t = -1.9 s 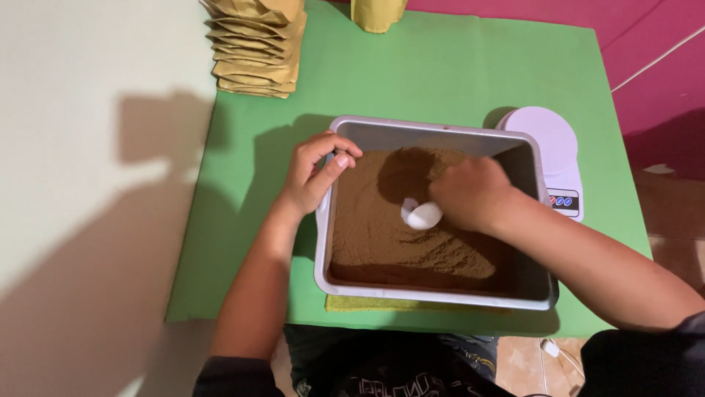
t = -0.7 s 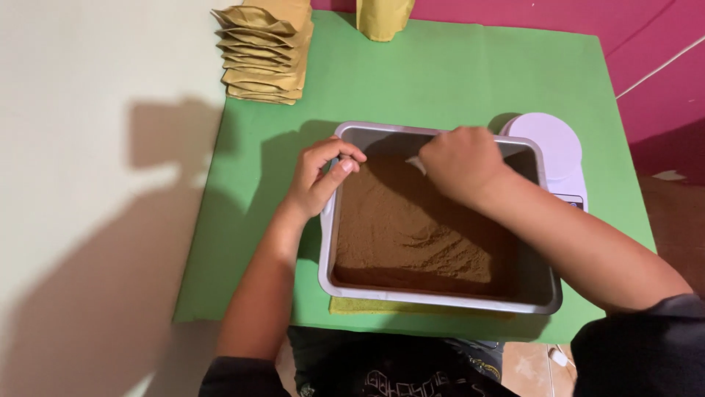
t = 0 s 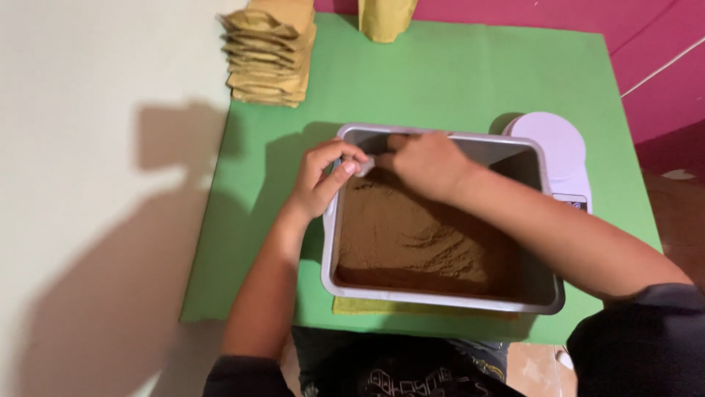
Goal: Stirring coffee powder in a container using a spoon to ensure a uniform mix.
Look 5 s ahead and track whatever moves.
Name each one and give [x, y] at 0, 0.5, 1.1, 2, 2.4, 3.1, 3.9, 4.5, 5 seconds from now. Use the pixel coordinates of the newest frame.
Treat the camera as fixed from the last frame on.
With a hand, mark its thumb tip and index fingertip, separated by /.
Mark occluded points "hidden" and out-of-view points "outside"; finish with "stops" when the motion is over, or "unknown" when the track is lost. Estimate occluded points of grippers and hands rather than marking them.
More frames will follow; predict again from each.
white plastic spoon: [368, 164] [481, 166] [510, 205] [444, 259] [403, 201] [413, 220] [423, 240] [422, 206] [427, 219]
right hand: [407, 161]/[403, 169] [509, 160]/[508, 169] [527, 207]/[543, 213] [453, 246]/[477, 250] [430, 200]/[448, 208] [442, 204]/[452, 200] [432, 220]/[444, 230] [441, 183]/[444, 196] [441, 188]/[444, 200]

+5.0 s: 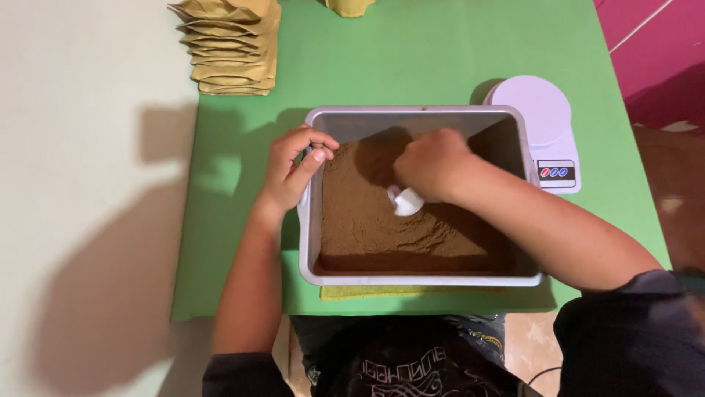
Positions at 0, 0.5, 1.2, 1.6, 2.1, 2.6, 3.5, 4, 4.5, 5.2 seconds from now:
white plastic spoon: [409, 201] [410, 189] [402, 156] [402, 171] [411, 169] [414, 178] [419, 192] [408, 172] [396, 145] [425, 163]
right hand: [420, 167]/[425, 179] [420, 163]/[424, 173] [424, 151]/[432, 144] [423, 160]/[422, 157] [432, 152]/[428, 162] [437, 161]/[445, 167] [423, 166]/[430, 174] [426, 154]/[431, 165] [425, 133]/[427, 143] [453, 150]/[443, 156]

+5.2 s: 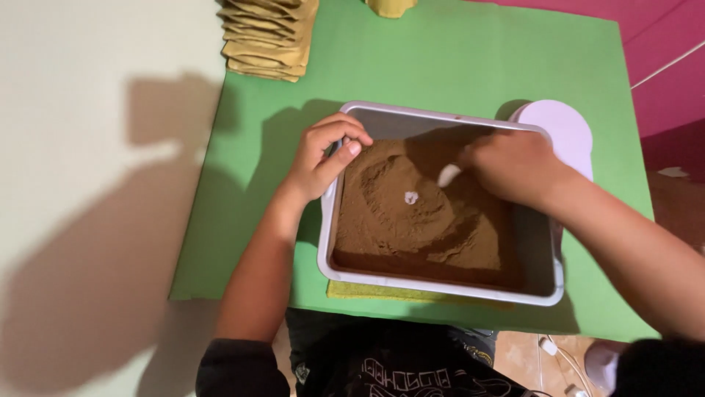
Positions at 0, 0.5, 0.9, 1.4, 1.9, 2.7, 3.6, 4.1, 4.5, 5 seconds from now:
white plastic spoon: [449, 174] [381, 178] [483, 148] [505, 181] [486, 225] [383, 205] [350, 200] [356, 167] [390, 159] [423, 159]
left hand: [360, 143]/[370, 145] [360, 146]/[372, 145] [359, 142]/[372, 143] [360, 141]/[370, 144] [358, 143]/[370, 143] [359, 143]/[369, 142] [359, 141]/[371, 139] [356, 143]/[365, 130] [355, 140]/[357, 111] [356, 142]/[359, 115]
right hand: [480, 166]/[468, 170] [402, 166]/[406, 172] [505, 156]/[510, 159] [541, 183]/[540, 196] [518, 226]/[530, 235] [414, 203]/[424, 214] [365, 185]/[365, 192] [382, 155]/[384, 164] [414, 148]/[413, 153] [454, 154]/[455, 161]

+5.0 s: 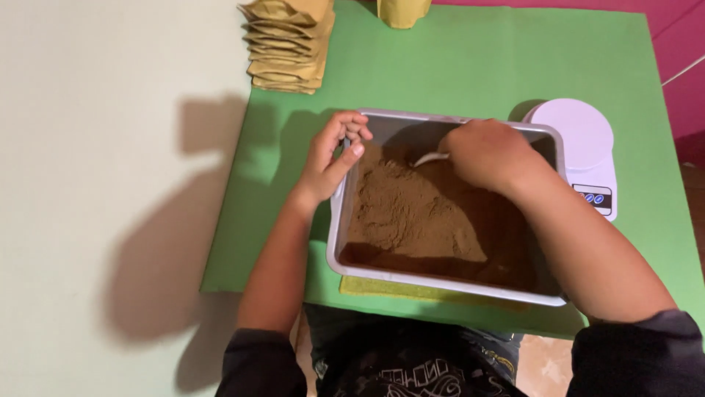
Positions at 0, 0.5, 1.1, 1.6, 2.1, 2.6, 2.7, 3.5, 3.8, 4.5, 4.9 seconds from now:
white plastic spoon: [431, 158] [476, 151] [508, 174] [511, 185] [510, 208] [510, 235] [509, 251] [460, 182] [469, 181] [492, 179] [494, 163]
right hand: [461, 152]/[463, 159] [497, 162]/[508, 171] [542, 175]/[543, 184] [543, 174]/[543, 185] [532, 204]/[542, 217] [526, 220]/[545, 231] [518, 234]/[538, 246] [498, 171]/[506, 179] [514, 209]/[524, 221] [524, 180]/[538, 188] [519, 162]/[534, 170]

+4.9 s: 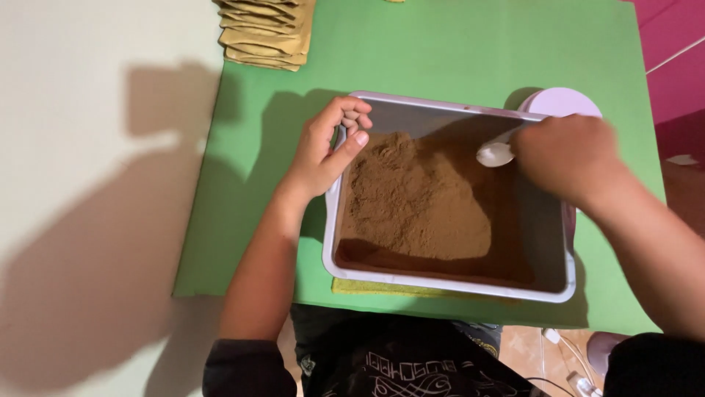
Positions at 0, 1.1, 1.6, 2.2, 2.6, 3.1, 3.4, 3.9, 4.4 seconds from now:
white plastic spoon: [496, 153] [403, 169] [403, 200] [384, 190] [370, 184] [394, 129] [368, 129] [426, 190] [450, 182]
right hand: [523, 153]/[536, 161] [417, 160]/[425, 153] [411, 182]/[406, 181] [407, 192]/[394, 200] [391, 164]/[395, 169] [423, 113]/[418, 120] [399, 135]/[397, 137] [451, 166]/[438, 175] [450, 160]/[455, 170]

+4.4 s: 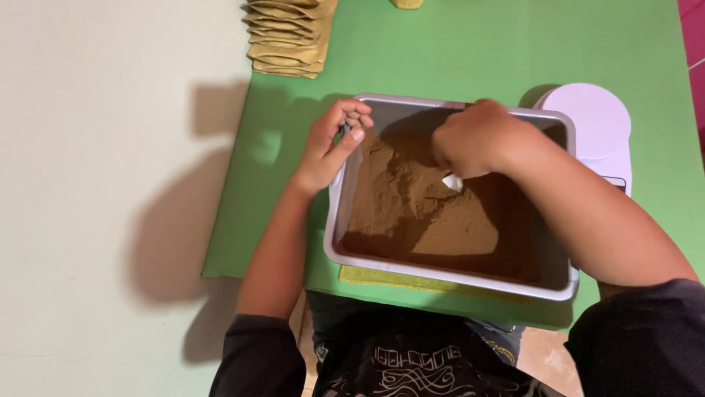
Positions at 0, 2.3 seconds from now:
white plastic spoon: [453, 182] [432, 166]
left hand: [360, 128]/[368, 111] [574, 341]/[593, 353]
right hand: [452, 160]/[459, 170] [433, 157]/[414, 146]

